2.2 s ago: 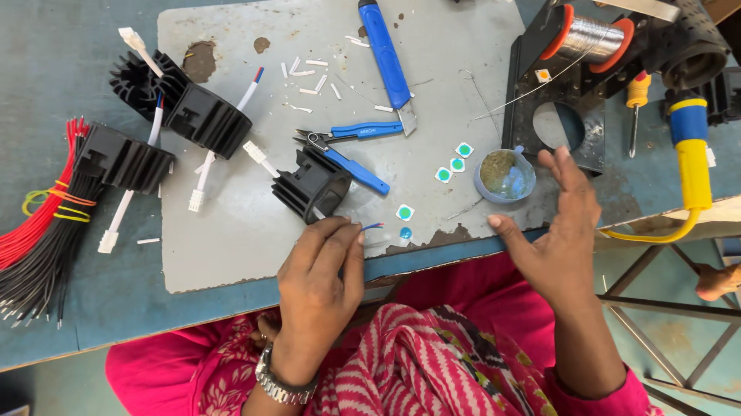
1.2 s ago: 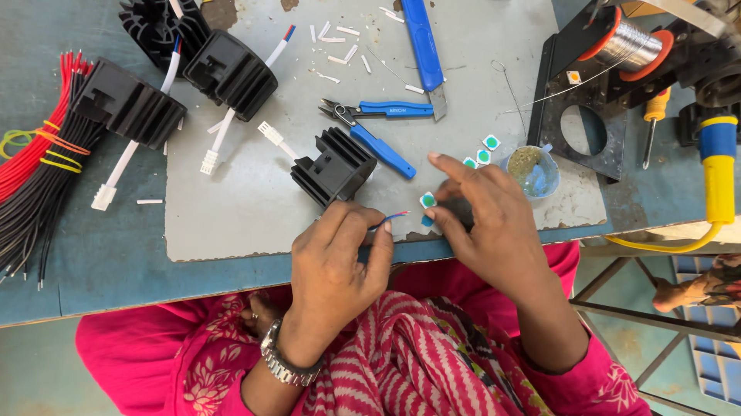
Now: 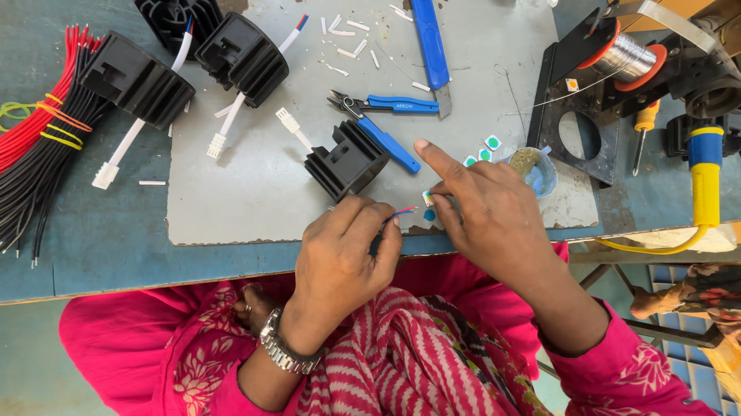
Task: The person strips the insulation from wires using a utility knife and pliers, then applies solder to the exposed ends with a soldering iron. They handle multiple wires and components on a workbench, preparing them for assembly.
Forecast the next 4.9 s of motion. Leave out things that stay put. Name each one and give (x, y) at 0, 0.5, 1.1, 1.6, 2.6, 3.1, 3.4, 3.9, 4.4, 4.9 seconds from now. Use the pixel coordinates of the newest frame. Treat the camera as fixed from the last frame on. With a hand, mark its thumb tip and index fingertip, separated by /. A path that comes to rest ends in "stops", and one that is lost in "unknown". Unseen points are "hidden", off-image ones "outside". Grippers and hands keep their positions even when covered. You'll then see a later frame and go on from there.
black finned housing with white cable: (346, 161) (345, 160) (348, 159) (349, 158) (279, 160) (361, 148) stops
small blue flux cup: (533, 171) (533, 171) (533, 171) (533, 171) (514, 185) (446, 169) (426, 191) (432, 183) (438, 176) (437, 183)
small round blue protective film: hidden hidden (444, 180) (638, 264) hidden hidden hidden hidden hidden hidden
left hand: (393, 221)/(388, 216) (393, 223)/(387, 216) (388, 224)/(385, 214) (391, 217)/(392, 205) (304, 209)/(299, 203) (380, 196)/(377, 194) (382, 200)/(378, 203) (394, 202)/(388, 198) (391, 202)/(387, 200) (393, 204)/(389, 193)
right hand: (434, 199)/(423, 140) (437, 204)/(411, 150) (452, 184)/(457, 128) (629, 250)/(650, 224) (456, 221)/(525, 152) (411, 211)/(464, 143) (408, 233)/(431, 159) (414, 222)/(501, 132) (419, 208)/(509, 130) (418, 215)/(503, 147)

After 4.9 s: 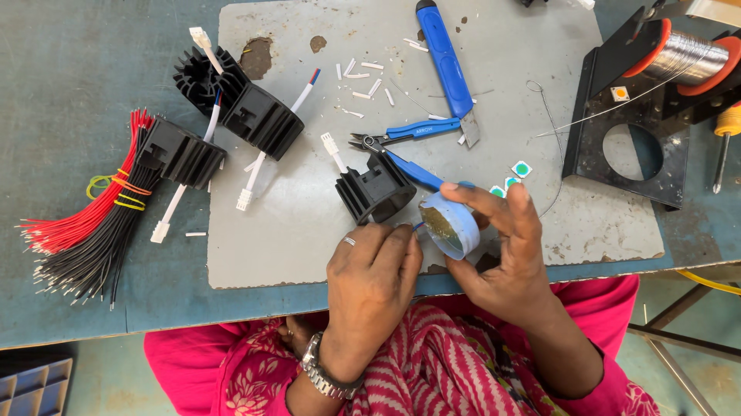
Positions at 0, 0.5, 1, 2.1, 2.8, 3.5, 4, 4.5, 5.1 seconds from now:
black finned housing with white cable: (375, 188) (375, 190) (373, 188) (372, 187) (371, 187) (366, 196) (372, 193) (377, 207) (374, 209)
small white square LED chip: (449, 232) (449, 232) (449, 232) (449, 232) (449, 232) (443, 226) (420, 237) (421, 252) (420, 252)
small blue flux cup: (449, 224) (437, 234) (477, 206) (494, 215) (555, 208) (577, 229) stops
left hand: (414, 239)/(410, 229) (416, 243)/(409, 231) (407, 234)/(405, 233) (413, 235)/(407, 233) (415, 235)/(409, 229) (386, 254)/(386, 247) (398, 263)/(390, 262) (404, 278)/(390, 278) (404, 278)/(395, 271)
right hand: (444, 247)/(519, 185) (441, 249)/(493, 208) (451, 237)/(560, 164) (466, 245)/(573, 163) (519, 235)/(636, 173) (465, 252)/(465, 201) (430, 241)/(436, 187) (424, 256)/(437, 203) (539, 289)/(560, 231)

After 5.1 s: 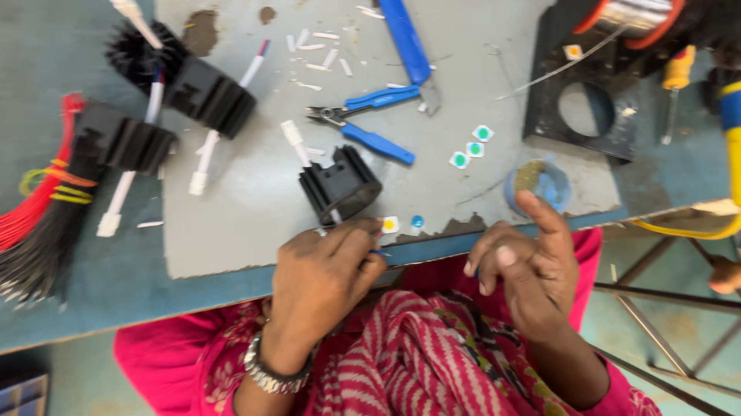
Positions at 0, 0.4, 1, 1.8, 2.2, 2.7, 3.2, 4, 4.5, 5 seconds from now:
yellow and blue soldering iron: (733, 120) (733, 120) (733, 120) outside outside (668, 263) (645, 260) stops
left hand: (376, 252)/(366, 246) (374, 248)/(362, 248) (364, 249)/(358, 248) (376, 249)/(369, 242) (377, 249)/(372, 243) (385, 253)/(377, 235) stops
right hand: (506, 251)/(523, 191) (472, 326)/(464, 304) (536, 285)/(575, 243) outside outside (665, 245)/(697, 237) (636, 251)/(673, 236) (640, 254)/(677, 236) (621, 254)/(649, 233) (627, 250)/(654, 232)

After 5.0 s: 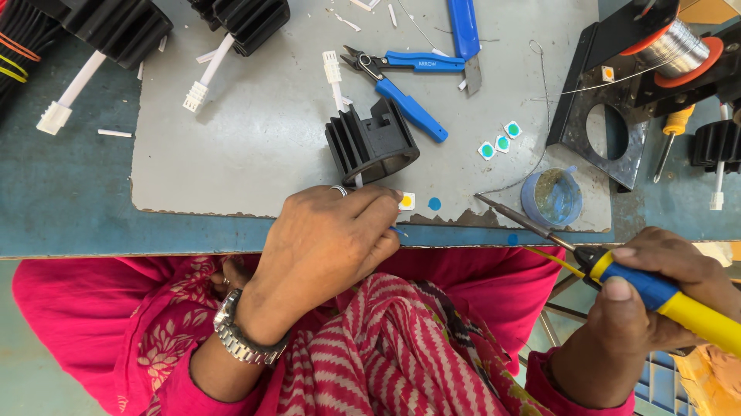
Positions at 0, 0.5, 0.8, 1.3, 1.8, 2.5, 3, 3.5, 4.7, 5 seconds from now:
yellow and blue soldering iron: (643, 287) (644, 277) (646, 278) (649, 278) (707, 242) (660, 227) (646, 261) (598, 263) (586, 249) (589, 252)
right hand: (614, 271)/(639, 259) (614, 267)/(642, 253) (615, 268)/(643, 252) (619, 266)/(644, 255) outside/(675, 229) (666, 228)/(631, 211) (618, 256)/(605, 234) (554, 256)/(558, 235) (543, 243)/(547, 217) (549, 246)/(555, 219)

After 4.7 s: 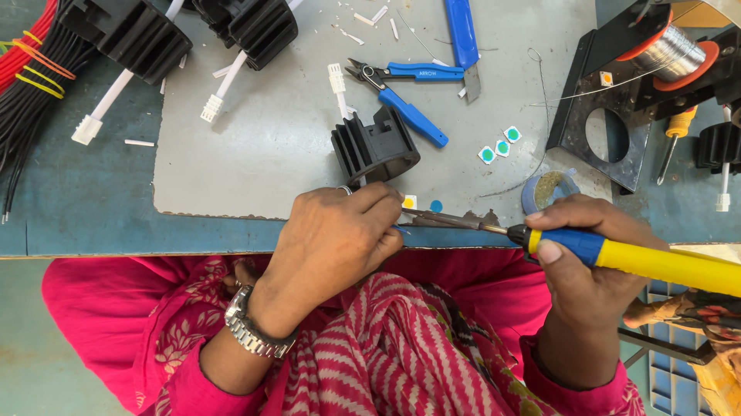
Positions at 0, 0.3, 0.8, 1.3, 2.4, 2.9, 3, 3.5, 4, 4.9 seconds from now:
yellow and blue soldering iron: (579, 247) (583, 250) (583, 253) (581, 248) (587, 226) (593, 226) stops
right hand: (542, 244)/(546, 219) (548, 246)/(555, 221) (550, 250)/(552, 225) (549, 246)/(552, 218) (563, 228)/(557, 209) (572, 227)/(564, 209) (568, 225)/(562, 209) (570, 227)/(562, 208) (565, 224)/(559, 207) (575, 227)/(564, 206)

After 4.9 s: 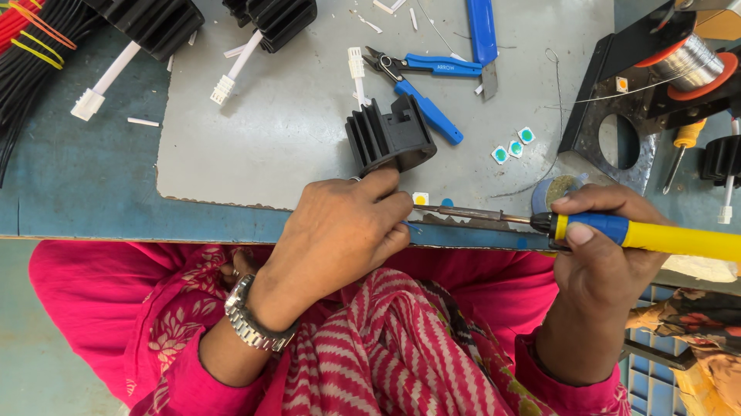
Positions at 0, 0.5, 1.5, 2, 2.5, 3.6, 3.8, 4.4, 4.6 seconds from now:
black finned housing with white cable: (390, 136) (390, 136) (391, 136) (390, 135) (391, 136) (373, 139) (363, 140) stops
yellow and blue soldering iron: (601, 230) (605, 233) (608, 233) (613, 232) (606, 225) (618, 277) (633, 289) (592, 284) (559, 269)
left hand: (404, 229)/(394, 214) (404, 227)/(393, 212) (404, 227)/(392, 212) (404, 228)/(395, 211) (403, 228)/(395, 211) (385, 225)/(379, 220) (380, 223)/(377, 218) (373, 223)/(372, 220) (373, 222)/(374, 219)
right hand: (583, 232)/(573, 211) (586, 238)/(577, 214) (590, 236)/(580, 212) (598, 236)/(585, 212) (589, 230)/(577, 207) (604, 282)/(595, 253) (620, 288)/(610, 266) (573, 284)/(568, 260) (540, 266)/(536, 248)

